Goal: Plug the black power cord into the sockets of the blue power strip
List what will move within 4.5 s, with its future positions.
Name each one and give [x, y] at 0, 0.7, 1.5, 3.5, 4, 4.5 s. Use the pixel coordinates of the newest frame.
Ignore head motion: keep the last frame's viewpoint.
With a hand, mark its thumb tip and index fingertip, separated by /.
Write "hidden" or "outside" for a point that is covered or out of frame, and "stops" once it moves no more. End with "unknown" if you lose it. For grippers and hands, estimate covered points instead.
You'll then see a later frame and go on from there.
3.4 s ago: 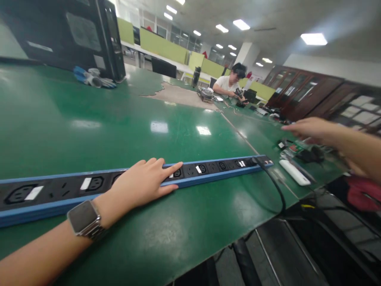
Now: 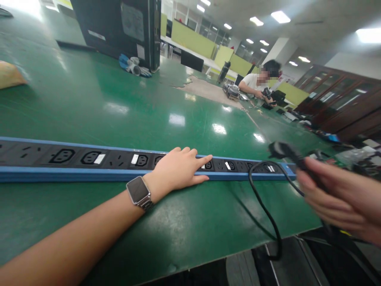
black power cord with plug: [282, 151] [228, 162] [228, 175] hidden hidden [321, 164]
left hand: [240, 177]/[244, 157] [239, 177]/[244, 156] [238, 177]/[234, 153] [238, 180]/[233, 157] [283, 232]/[279, 186] [291, 214]/[288, 191]
right hand: [330, 167]/[329, 192] [263, 172]/[265, 187] [236, 142]/[241, 154] unknown

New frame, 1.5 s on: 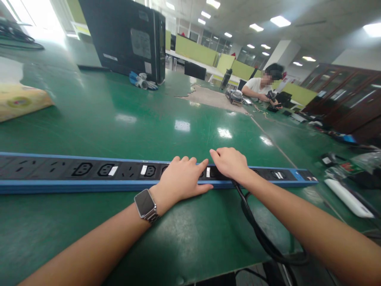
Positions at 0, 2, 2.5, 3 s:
black power cord with plug: [235, 183] hidden hidden [320, 170]
left hand: [244, 185]/[240, 161] [244, 187]/[239, 164] [292, 243]/[287, 194] [300, 224]/[296, 199]

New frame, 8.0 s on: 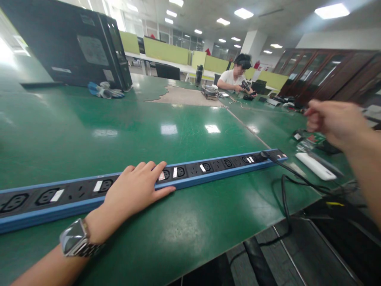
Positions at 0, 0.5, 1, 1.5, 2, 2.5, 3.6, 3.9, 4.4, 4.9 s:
black power cord with plug: [266, 155] [266, 155] [270, 165] [271, 163] [264, 159] [294, 118] [268, 135] [243, 162] [241, 164] [243, 166]
left hand: [204, 186]/[197, 165] [205, 186]/[199, 165] [207, 187]/[198, 168] [207, 188]/[199, 168] [206, 187]/[199, 166] [204, 186]/[198, 165] [331, 245]/[325, 233] [299, 232]/[287, 221] [236, 183]/[233, 160] [236, 183]/[233, 159]
right hand: [343, 103]/[345, 112] [304, 129]/[311, 140] [316, 155]/[318, 162] [317, 150]/[326, 158] [305, 146]/[314, 155] [339, 113]/[346, 132] [305, 130]/[305, 132] [277, 155]/[278, 160] [271, 160]/[274, 163] [289, 105]/[299, 126]

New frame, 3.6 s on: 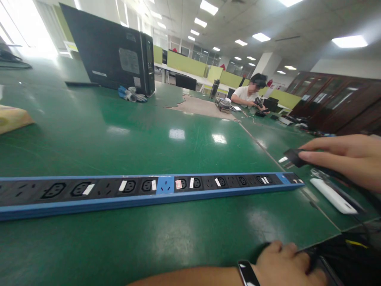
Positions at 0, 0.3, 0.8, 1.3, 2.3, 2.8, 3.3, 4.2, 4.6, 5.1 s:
black power cord with plug: [294, 156] [259, 176] [256, 177] [258, 180] hidden [246, 177] [219, 182] stops
left hand: [351, 285]/[344, 270] [317, 262]/[302, 247] [249, 197]/[249, 173] [249, 197]/[248, 172] [252, 197]/[250, 172] [253, 197]/[248, 172] [227, 198]/[225, 170] [241, 204]/[248, 174] [242, 206]/[251, 176] [242, 209]/[249, 176]
right hand: [332, 157]/[329, 157] [294, 174]/[294, 179] [286, 178]/[288, 181] [316, 130]/[323, 150] unknown

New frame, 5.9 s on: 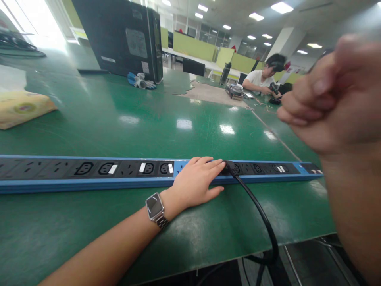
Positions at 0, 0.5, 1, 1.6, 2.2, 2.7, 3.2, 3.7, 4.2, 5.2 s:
black power cord with plug: [230, 168] [230, 168] [223, 168] [221, 169] [301, 114] [302, 142] [282, 152] [265, 161] [265, 163] [331, 142]
left hand: [255, 188]/[258, 164] [250, 186]/[246, 157] [250, 184]/[247, 159] [250, 183]/[247, 158] [250, 181]/[246, 156] [248, 179]/[245, 159] stops
right hand: [347, 64]/[335, 103] [289, 174]/[294, 193] [292, 145]/[282, 177] [260, 162]/[260, 177] [360, 116]/[337, 141] [352, 140]/[346, 159] unknown

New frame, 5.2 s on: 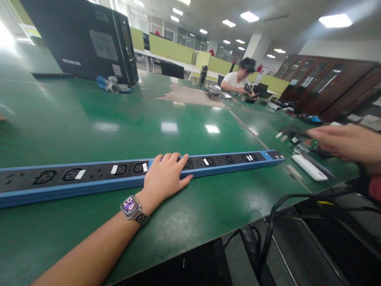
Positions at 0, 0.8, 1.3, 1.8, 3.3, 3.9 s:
black power cord with plug: [292, 133] [266, 155] [262, 155] [244, 154] [229, 135] [199, 165]
right hand: [335, 142]/[335, 148] [302, 159]/[306, 163] [302, 153]/[307, 162] [281, 154]/[290, 164] [258, 140]/[267, 150] [231, 163]/[243, 172]

